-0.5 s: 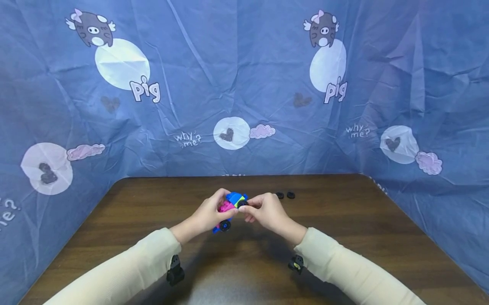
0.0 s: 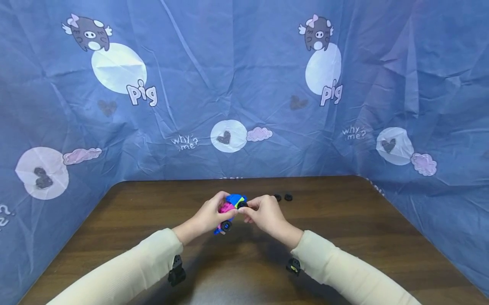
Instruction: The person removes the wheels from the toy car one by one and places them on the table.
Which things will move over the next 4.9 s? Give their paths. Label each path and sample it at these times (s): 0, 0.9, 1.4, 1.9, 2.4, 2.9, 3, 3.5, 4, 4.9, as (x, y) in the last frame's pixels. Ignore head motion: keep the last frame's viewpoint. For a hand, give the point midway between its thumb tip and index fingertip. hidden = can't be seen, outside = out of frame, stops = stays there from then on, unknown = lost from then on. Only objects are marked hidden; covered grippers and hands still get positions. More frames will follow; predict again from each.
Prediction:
black toy wheel: (242, 206) (253, 194) (262, 188) (265, 187) (267, 194) (268, 199) stops
right hand: (238, 207) (252, 190) (261, 185) (265, 185) (267, 191) (269, 194) (268, 194) (268, 195) (267, 193) (264, 192)

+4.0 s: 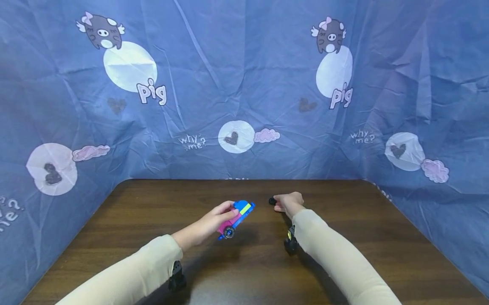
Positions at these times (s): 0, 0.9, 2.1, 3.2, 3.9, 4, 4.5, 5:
pink and blue toy car: (236, 218) (238, 218) (239, 213) (238, 212) (236, 209) (236, 209) (231, 207) (229, 208)
black toy wheel: (228, 232) (233, 233) (237, 227) (237, 227) (235, 224) (235, 223) (239, 218) (247, 214)
left hand: (237, 207) (239, 207) (240, 202) (240, 204) (237, 201) (237, 200) (232, 197) (229, 199)
right hand: (274, 195) (270, 194) (240, 221) (236, 231) (232, 227) (232, 227) (236, 218) (245, 214)

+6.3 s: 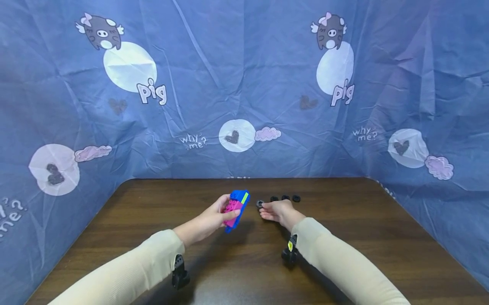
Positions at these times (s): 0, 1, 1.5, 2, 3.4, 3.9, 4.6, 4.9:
pink and blue toy car: (236, 210) (238, 212) (236, 213) (240, 212) (241, 206) (242, 199) (247, 211) (249, 218)
left hand: (236, 201) (237, 205) (236, 204) (240, 204) (242, 201) (241, 194) (235, 207) (237, 213)
right hand: (259, 202) (265, 199) (264, 198) (262, 196) (251, 196) (252, 193) (257, 205) (258, 213)

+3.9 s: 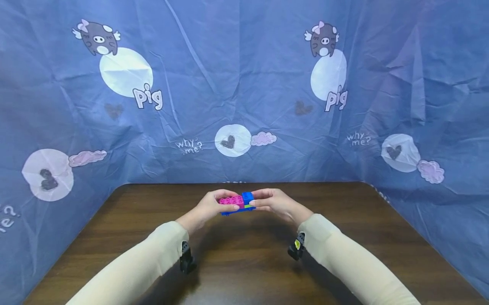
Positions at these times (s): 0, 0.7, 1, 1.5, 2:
pink and blue toy car: (238, 203) (243, 216) (245, 222) stops
left hand: (236, 198) (231, 212) (232, 217) stops
right hand: (248, 197) (253, 209) (254, 217) stops

